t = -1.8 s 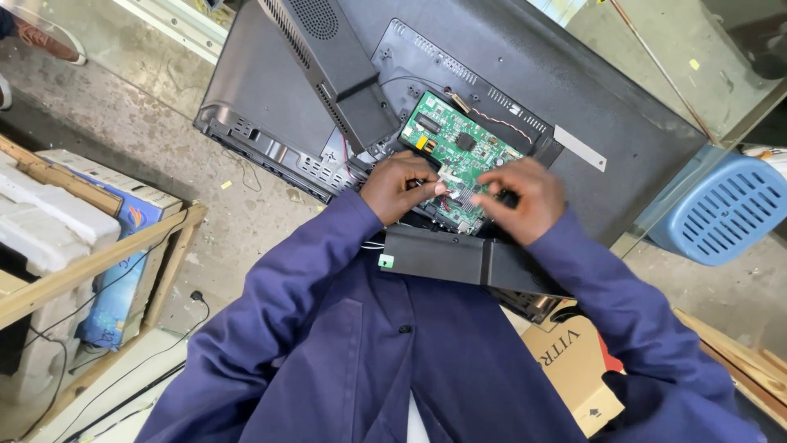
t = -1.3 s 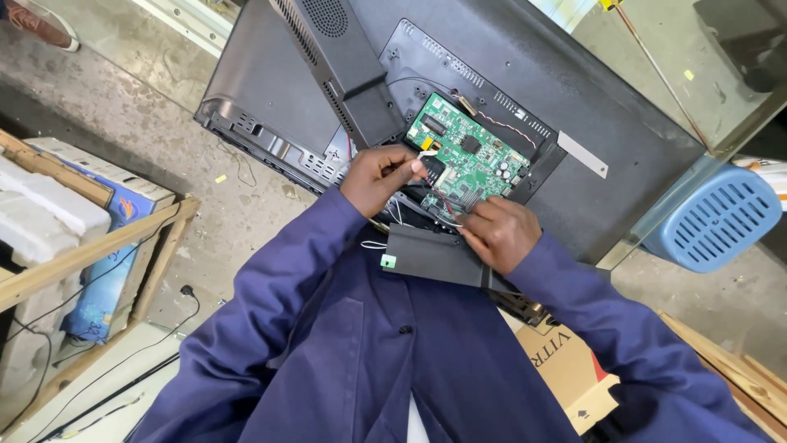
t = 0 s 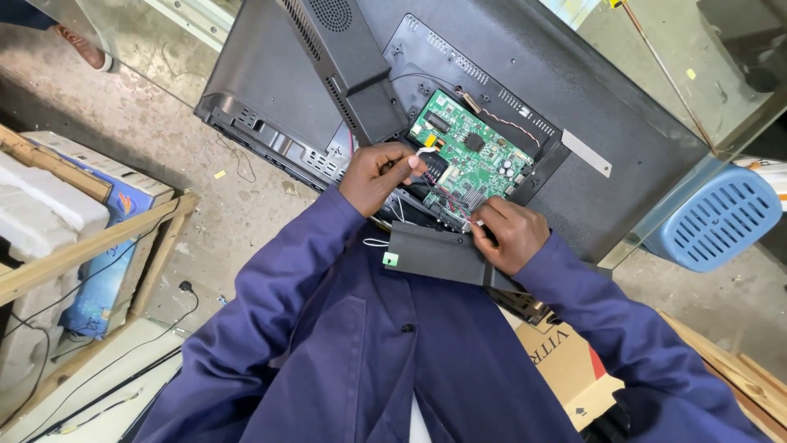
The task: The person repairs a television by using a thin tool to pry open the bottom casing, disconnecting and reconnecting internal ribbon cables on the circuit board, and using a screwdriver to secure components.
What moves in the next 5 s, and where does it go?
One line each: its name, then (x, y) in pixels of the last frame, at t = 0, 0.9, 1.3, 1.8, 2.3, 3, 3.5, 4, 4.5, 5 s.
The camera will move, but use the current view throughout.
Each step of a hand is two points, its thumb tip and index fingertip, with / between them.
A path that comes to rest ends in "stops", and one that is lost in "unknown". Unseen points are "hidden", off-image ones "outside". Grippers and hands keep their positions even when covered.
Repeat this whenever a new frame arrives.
long screwdriver with black and yellow handle: (651, 49) (651, 49) (651, 49) (651, 49) (651, 49) (651, 49) (647, 34) outside (624, 344) (567, 337)
thin red, white and black speaker wires with white connectors: (440, 193) (398, 178) (385, 175) (384, 171) (398, 172) (406, 173) (409, 177) (404, 175) (446, 208) (439, 203)
left hand: (415, 156)/(425, 167) (377, 199)/(376, 200) (377, 190)/(373, 198) (377, 189)/(372, 195) (383, 194)/(375, 198) (398, 203)/(378, 218) (374, 197)/(357, 221) (372, 196)/(368, 209) (408, 203)/(418, 204) (407, 199)/(434, 203)
right hand: (472, 223)/(476, 221) (424, 193)/(428, 184) (406, 172)/(395, 168) (404, 170)/(404, 175) (421, 157)/(423, 157) (570, 128)/(569, 127) (656, 61)/(669, 59) (781, 29)/(780, 25) (517, 301)/(530, 288) (472, 280)/(478, 274)

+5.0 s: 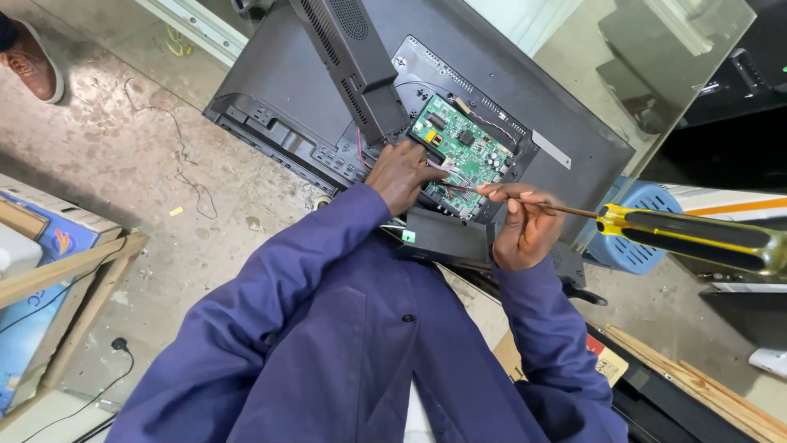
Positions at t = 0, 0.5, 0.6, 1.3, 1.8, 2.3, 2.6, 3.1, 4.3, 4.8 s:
long screwdriver with black and yellow handle: (603, 218) (601, 213) (592, 219) (554, 229) (556, 223) (514, 177) (548, 182) (672, 210) (573, 148) (475, 150)
left hand: (421, 178)/(445, 180) (421, 178)/(445, 176) (421, 182)/(444, 180) (451, 193)/(455, 194) (453, 195)/(470, 191) (468, 187)/(451, 179) (465, 187)/(456, 178) (435, 202)/(440, 182) (438, 182)/(431, 178) (446, 188)/(444, 181)
right hand: (514, 198)/(516, 197) (507, 192)/(501, 197) (495, 194)/(494, 200) (589, 370)/(605, 185) (648, 207)/(520, 210) (465, 182)/(468, 164) (483, 186)/(482, 167) (583, 204)/(591, 179) (553, 188)/(547, 177) (459, 188)/(471, 172)

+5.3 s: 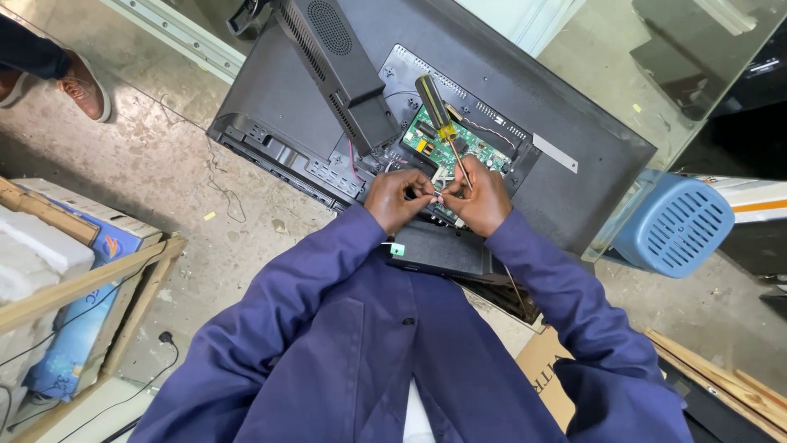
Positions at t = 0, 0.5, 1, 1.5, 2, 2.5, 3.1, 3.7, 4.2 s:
long screwdriver with black and yellow handle: (460, 162) (459, 164) (521, 142) (623, 63) (593, 50) stops
thin red, white and black speaker wires with white connectors: (438, 197) (440, 195) (427, 190) (427, 190) (427, 190) (436, 194) (439, 180) (434, 189) (415, 176)
left hand: (433, 199)/(430, 192) (439, 196)/(438, 194) (302, 305)/(290, 317) (291, 307)/(293, 300) (300, 283)/(291, 296) (419, 197)/(426, 185) (425, 168)/(427, 174) (432, 196)/(428, 182) (401, 148)/(403, 150)
right hand: (444, 198)/(455, 181) (442, 196)/(453, 179) (498, 164)/(509, 154) (611, 52)/(604, 52) (582, 49)/(589, 41) (444, 212)/(451, 198) (456, 175)/(451, 169) (448, 189)/(446, 176) (444, 200)/(447, 197)

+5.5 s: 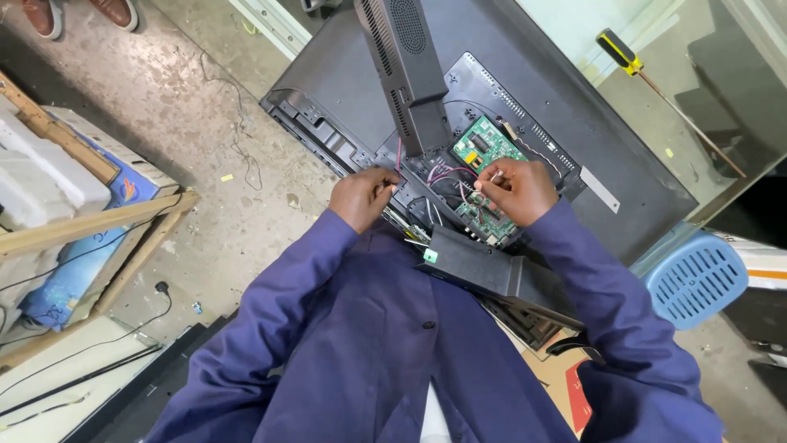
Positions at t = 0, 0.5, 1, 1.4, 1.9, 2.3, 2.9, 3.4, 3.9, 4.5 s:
thin red, white and black speaker wires with white connectors: (445, 176) (441, 177) (447, 176) (456, 188) (452, 194) (443, 200) (436, 193) (437, 186) (425, 190) (426, 186)
left hand: (395, 188)/(397, 182) (404, 198)/(404, 193) (421, 202)/(418, 199) (425, 207)/(419, 205) (412, 222)/(405, 220) (400, 226)/(398, 189) (389, 212)/(393, 200) (383, 216)/(393, 202) (409, 211)/(400, 211) (392, 216)/(397, 214)
right hand: (481, 187)/(483, 181) (477, 200)/(468, 193) (478, 173)/(482, 132) (494, 199)/(492, 190) (489, 191)/(497, 187) (454, 188)/(455, 184) (461, 214)/(458, 192) (477, 179)/(476, 178) (448, 189)/(454, 185) (469, 169)/(464, 166)

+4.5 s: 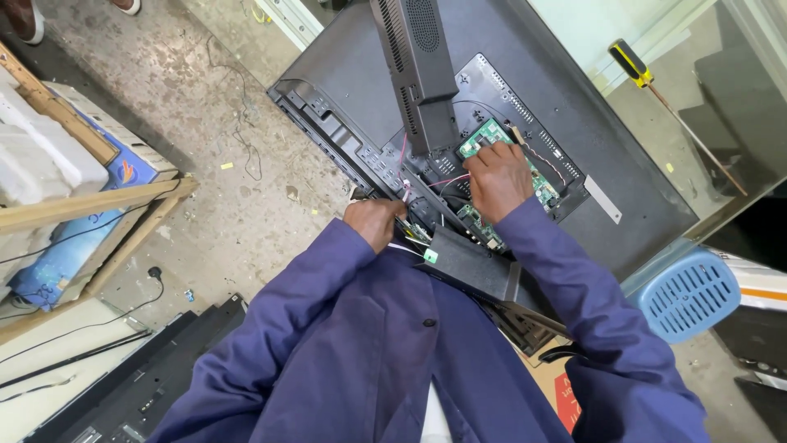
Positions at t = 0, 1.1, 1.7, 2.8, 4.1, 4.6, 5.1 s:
thin red, white and black speaker wires with white connectors: (430, 186) (418, 190) (425, 191) (407, 185) (407, 185) (403, 195) (390, 198)
left hand: (395, 214)/(400, 213) (368, 207)/(367, 178) (407, 201)/(405, 192) (394, 195)/(388, 183) (385, 193)/(392, 192) (387, 206)/(377, 204) (375, 198)/(391, 183)
right hand: (475, 171)/(471, 168) (469, 194)/(464, 182) (465, 202)/(468, 200) (436, 186)/(434, 182) (433, 186)/(433, 184) (432, 198)/(436, 192) (433, 197)/(437, 193)

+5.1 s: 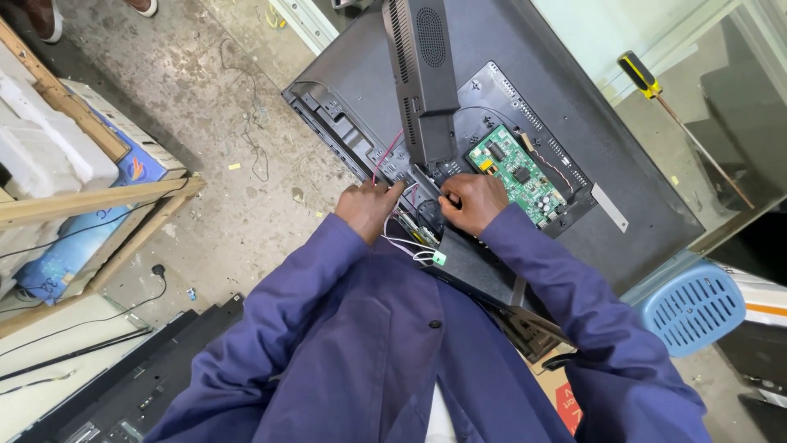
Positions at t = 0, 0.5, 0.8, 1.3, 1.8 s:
thin red, white and black speaker wires with white connectors: (400, 201) (391, 205) (385, 192) (404, 203) (404, 203)
left hand: (386, 199)/(402, 185) (379, 197)/(376, 199) (379, 199)/(380, 187) (386, 116)/(413, 106) (419, 83)/(461, 93)
right hand: (443, 200)/(447, 196) (443, 198)/(446, 194) (453, 206)/(455, 195) (530, 337)/(543, 272) (529, 341)/(547, 288)

